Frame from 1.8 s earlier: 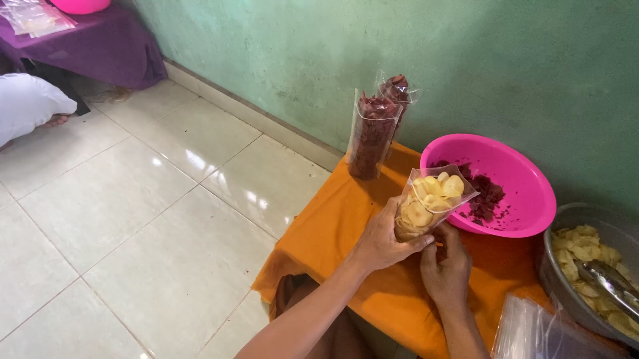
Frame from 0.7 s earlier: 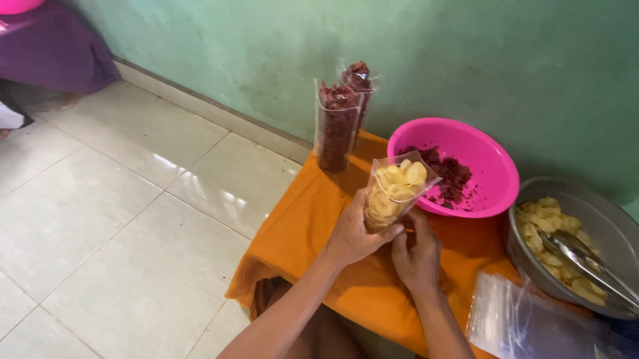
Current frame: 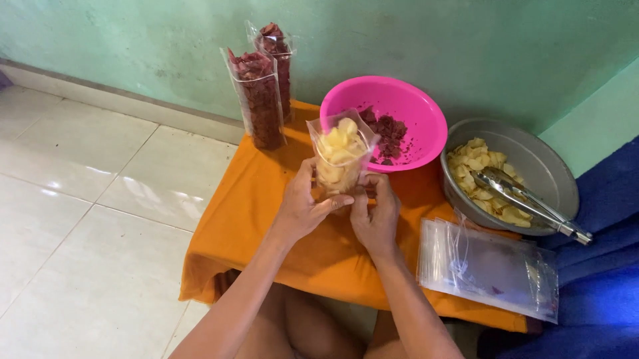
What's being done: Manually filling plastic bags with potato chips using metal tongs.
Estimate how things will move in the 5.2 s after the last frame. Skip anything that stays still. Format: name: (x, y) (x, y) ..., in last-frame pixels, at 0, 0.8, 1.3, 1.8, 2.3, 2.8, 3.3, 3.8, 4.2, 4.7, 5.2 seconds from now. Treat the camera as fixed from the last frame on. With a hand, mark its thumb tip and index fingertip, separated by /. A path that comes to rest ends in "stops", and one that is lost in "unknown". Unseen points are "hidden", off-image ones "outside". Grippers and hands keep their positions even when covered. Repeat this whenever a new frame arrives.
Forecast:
clear bag of yellow potato chips: (340, 156) (351, 171) (350, 173) (350, 174) (353, 173) (352, 175) (354, 173) (358, 174) (359, 175) (360, 175) (359, 167)
left hand: (356, 200)/(330, 165) (331, 189)/(337, 174) (311, 182)/(328, 172) (312, 180)/(327, 185) (317, 175)/(321, 203) (319, 181)/(322, 205) (318, 181)/(322, 203) (324, 179)/(330, 193) (322, 188)/(331, 182) (330, 184)/(334, 181) (381, 210)/(349, 160)
right hand: (360, 186)/(360, 186) (366, 199)/(361, 195) (365, 202)/(362, 197) (366, 205)/(364, 201) (367, 202)/(366, 199) (369, 206)/(369, 203) (371, 202)/(367, 198) (375, 202)/(368, 198) (376, 203)/(371, 199) (381, 198)/(375, 194) (375, 197)/(373, 189)

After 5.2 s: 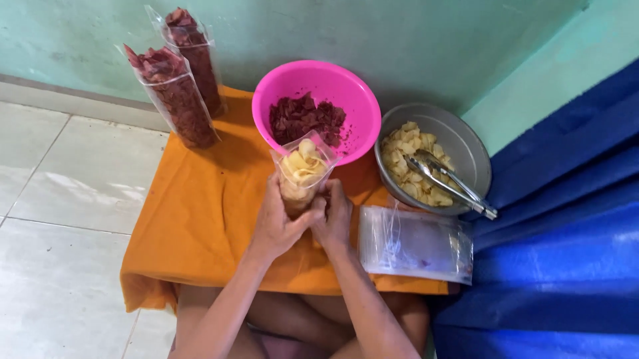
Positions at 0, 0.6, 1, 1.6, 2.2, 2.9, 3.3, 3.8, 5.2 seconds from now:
clear bag of yellow potato chips: (302, 175) (357, 182) (352, 181) (360, 185) (360, 186) (357, 183) (344, 181) (314, 180) (293, 183)
metal tongs: (450, 182) (447, 186) (490, 162) (476, 167) (491, 153) (481, 164) (483, 153) (455, 121) (438, 184)
left hand: (324, 216)/(291, 169) (362, 217)/(341, 166) (364, 220)/(332, 172) (354, 212)/(338, 170) (345, 207)/(341, 170) (344, 205)/(337, 169) (329, 208)/(319, 172) (297, 212)/(283, 173) (315, 222)/(290, 191)
right hand: (320, 200)/(317, 193) (463, 208)/(460, 189) (509, 162)/(547, 155) (496, 169)/(529, 165) (539, 161)/(567, 160) (502, 165)/(544, 157) (505, 162)/(540, 163) (498, 164)/(484, 149) (315, 222)/(327, 199)

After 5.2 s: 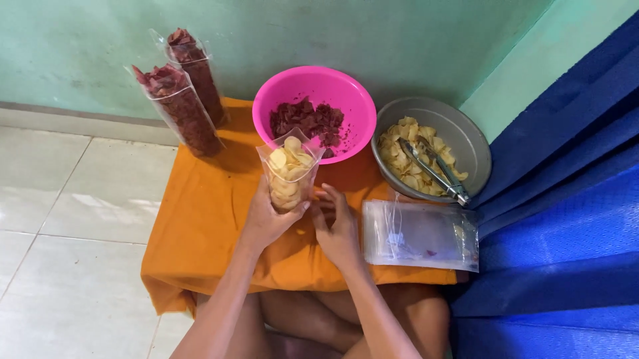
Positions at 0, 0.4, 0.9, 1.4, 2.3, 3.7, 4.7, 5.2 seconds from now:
clear bag of yellow potato chips: (290, 173) (291, 169) (318, 181) (337, 182) (175, 137) (167, 147) stops
left hand: (313, 208)/(287, 180) (316, 204)/(290, 176) (332, 215)/(304, 183) (350, 214)/(326, 178) (197, 171)/(148, 145) (198, 187)/(134, 160) (374, 227)/(372, 207) (390, 231)/(383, 230)
right hand: (313, 209)/(324, 186) (315, 222)/(319, 196) (329, 203)/(343, 162) (362, 199)/(362, 178) (201, 157)/(203, 159) (206, 180)/(206, 171) (407, 223)/(402, 212) (408, 224)/(404, 216)

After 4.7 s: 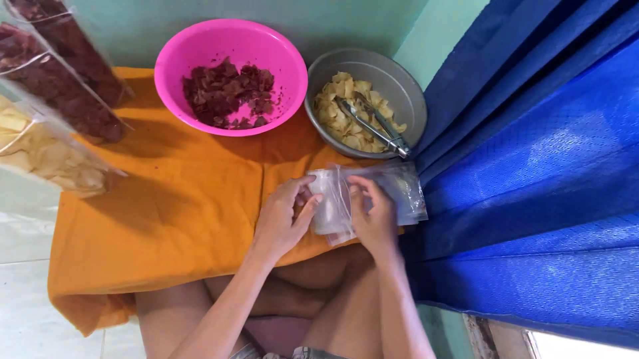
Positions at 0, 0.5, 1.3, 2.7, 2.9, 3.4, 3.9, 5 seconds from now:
empty clear zip bag: (367, 197) (367, 198) (271, 188) (172, 179) (239, 182) (269, 188) (277, 175) (267, 175)
left hand: (321, 201)/(316, 181) (339, 202)/(332, 202) (220, 189)/(233, 201) (240, 203)/(152, 115) (263, 211)/(241, 132) (280, 215)/(282, 155) (304, 208)/(279, 136) (202, 172)/(206, 167)
right hand: (354, 190)/(348, 180) (356, 191)/(351, 183) (338, 179)/(342, 155) (283, 194)/(282, 176) (307, 169)/(293, 157) (320, 187)/(320, 156) (307, 182)/(313, 160) (299, 187)/(314, 151)

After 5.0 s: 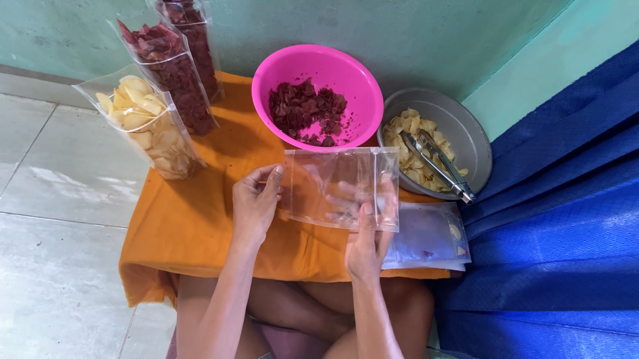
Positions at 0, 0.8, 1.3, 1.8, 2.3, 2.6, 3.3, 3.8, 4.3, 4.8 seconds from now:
empty clear zip bag: (339, 188) (321, 159) (332, 184) (335, 184) (317, 191) (299, 187) (310, 206) (303, 208) (319, 205) (319, 206)
left hand: (279, 172)/(281, 169) (272, 168)/(276, 170) (293, 174)/(302, 183) (290, 179)/(299, 186) (273, 166)/(282, 183) (241, 158)/(247, 175) (243, 150)/(256, 178) (260, 153)/(263, 170) (273, 154)/(276, 170) (272, 155)/(274, 170)
right hand: (372, 206)/(390, 175) (380, 191)/(329, 171) (305, 188)/(303, 189) (315, 192)/(314, 192) (319, 190)/(310, 190) (382, 193)/(361, 177) (365, 214)/(350, 212) (327, 218)/(332, 200) (360, 218)/(350, 197) (356, 232)/(341, 210)

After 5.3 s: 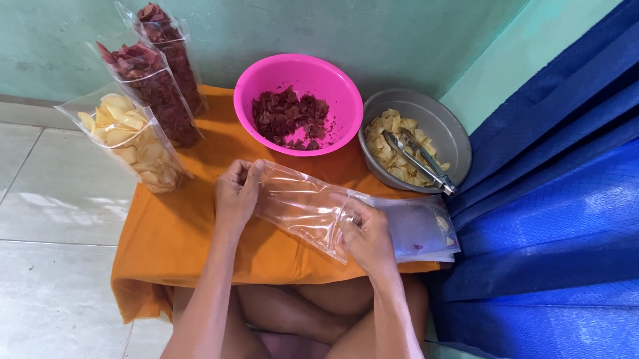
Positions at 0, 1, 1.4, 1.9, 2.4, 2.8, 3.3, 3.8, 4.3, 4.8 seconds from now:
metal tongs: (419, 160) (438, 163) (438, 166) (407, 180) (424, 179) (413, 183) (320, 187) (311, 192) (316, 194) (315, 202)
empty clear zip bag: (308, 209) (301, 177) (298, 176) (301, 178) (300, 177) (299, 178) (302, 196) (305, 202) stops
left hand: (261, 161)/(262, 176) (243, 155)/(248, 171) (239, 154)/(246, 170) (242, 154)/(246, 171) (239, 155)/(245, 171) (240, 156)/(246, 172) (243, 157)/(255, 182) (250, 161)/(257, 176) (250, 163)/(257, 183) (245, 162)/(269, 171)
right hand: (342, 224)/(331, 201) (458, 177)/(465, 170) (493, 187)/(506, 179) (463, 189)/(475, 178) (481, 193)/(497, 182) (470, 192)/(487, 179) (351, 203)/(363, 193) (344, 211)/(352, 205) (352, 210)/(360, 205) (349, 215)/(356, 208)

